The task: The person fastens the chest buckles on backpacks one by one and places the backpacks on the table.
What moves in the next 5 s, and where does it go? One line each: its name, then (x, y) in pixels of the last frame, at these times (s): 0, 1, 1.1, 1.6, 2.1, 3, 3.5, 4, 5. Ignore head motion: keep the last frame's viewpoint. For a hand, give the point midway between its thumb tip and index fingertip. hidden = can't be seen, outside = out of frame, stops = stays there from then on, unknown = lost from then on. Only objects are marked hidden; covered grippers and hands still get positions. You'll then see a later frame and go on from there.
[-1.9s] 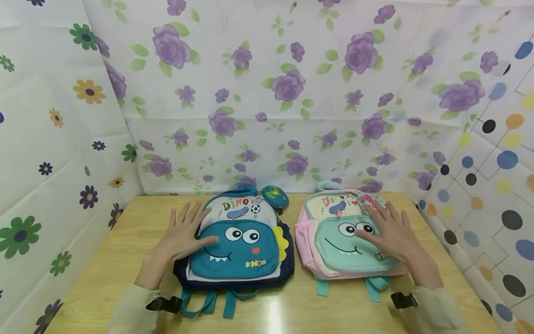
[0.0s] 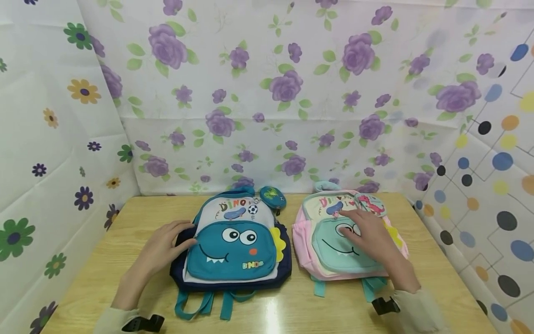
blue dinosaur backpack: (233, 244) (233, 244) (233, 244) (233, 244) (233, 244) (233, 244) (232, 243) (229, 242) (217, 235)
left hand: (194, 231) (184, 234) (183, 234) (182, 234) (182, 235) (185, 238) (185, 235) (184, 229) (177, 209)
right hand: (334, 219) (308, 224) (305, 225) (292, 230) (284, 233) (270, 244) (266, 246) (265, 248) (253, 252)

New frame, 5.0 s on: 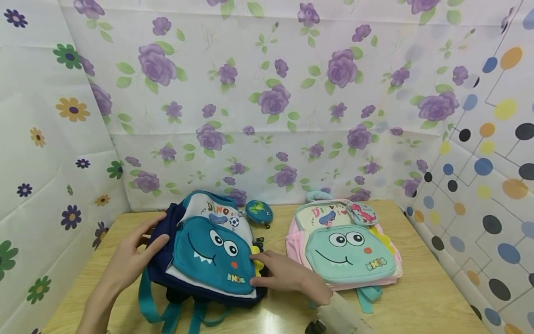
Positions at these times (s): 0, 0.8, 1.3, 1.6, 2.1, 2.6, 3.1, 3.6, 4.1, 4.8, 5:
blue dinosaur backpack: (209, 249) (202, 248) (204, 248) (205, 248) (213, 246) (221, 245) (227, 244) (233, 243) (239, 243) (249, 242) (250, 242)
left hand: (167, 223) (180, 211) (194, 202) (205, 199) (217, 199) (227, 197) (238, 196) (248, 195) (258, 197) (279, 202) (282, 203)
right hand: (246, 265) (236, 268) (227, 271) (227, 271) (248, 254) (260, 240) (268, 232) (272, 228) (274, 227) (275, 223) (277, 223)

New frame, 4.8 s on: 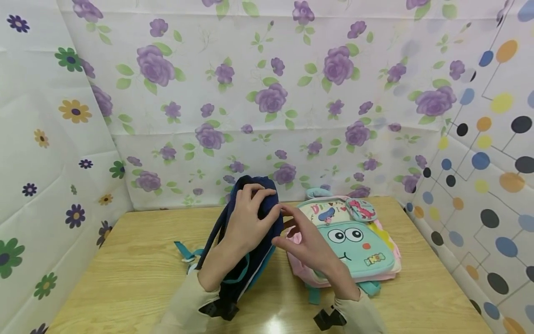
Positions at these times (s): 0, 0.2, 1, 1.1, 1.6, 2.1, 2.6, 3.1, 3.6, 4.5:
blue dinosaur backpack: (246, 238) (248, 238) (252, 237) (253, 237) (253, 238) (254, 238) (255, 238) (257, 240) (258, 242) (248, 248)
left hand: (276, 199) (279, 200) (250, 211) (241, 212) (221, 225) (215, 236) (210, 241) (214, 247) (217, 250) (210, 246)
right hand: (272, 220) (274, 219) (280, 216) (281, 216) (282, 216) (286, 215) (292, 215) (295, 214) (298, 217) (289, 235)

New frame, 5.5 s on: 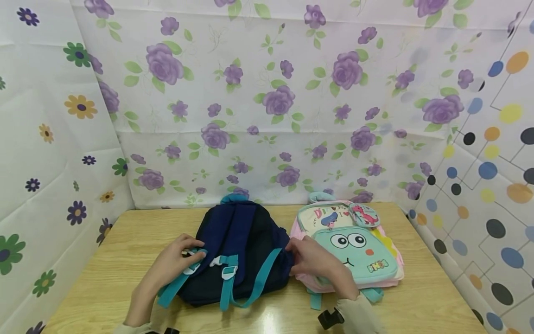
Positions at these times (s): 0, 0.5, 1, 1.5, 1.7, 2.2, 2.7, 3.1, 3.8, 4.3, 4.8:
left hand: (205, 246) (204, 248) (203, 248) (186, 237) (181, 239) (185, 249) (187, 251) (189, 252) (193, 252) (196, 250) (206, 250)
right hand: (284, 259) (282, 264) (278, 254) (261, 251) (253, 248) (231, 249) (220, 256) (216, 260) (218, 262) (229, 258) (239, 253)

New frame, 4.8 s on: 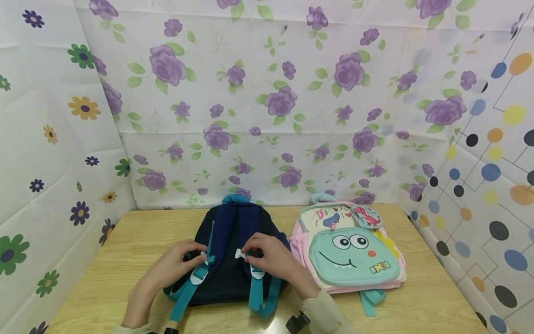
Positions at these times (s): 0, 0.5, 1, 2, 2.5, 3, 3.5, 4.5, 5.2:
left hand: (208, 251) (211, 250) (215, 250) (218, 250) (229, 253) (231, 255) (214, 245) (234, 256) (230, 258)
right hand: (241, 253) (248, 250) (252, 246) (252, 247) (246, 253) (243, 256) stops

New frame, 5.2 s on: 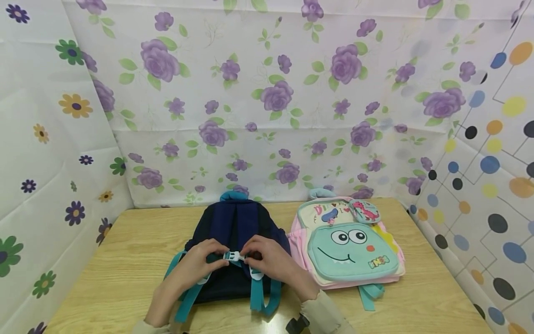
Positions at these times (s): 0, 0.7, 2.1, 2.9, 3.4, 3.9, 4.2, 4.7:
left hand: (228, 255) (232, 259) (235, 255) stops
right hand: (240, 255) (239, 257) (276, 240) (309, 233) (328, 231) (349, 228) (360, 228) (370, 228)

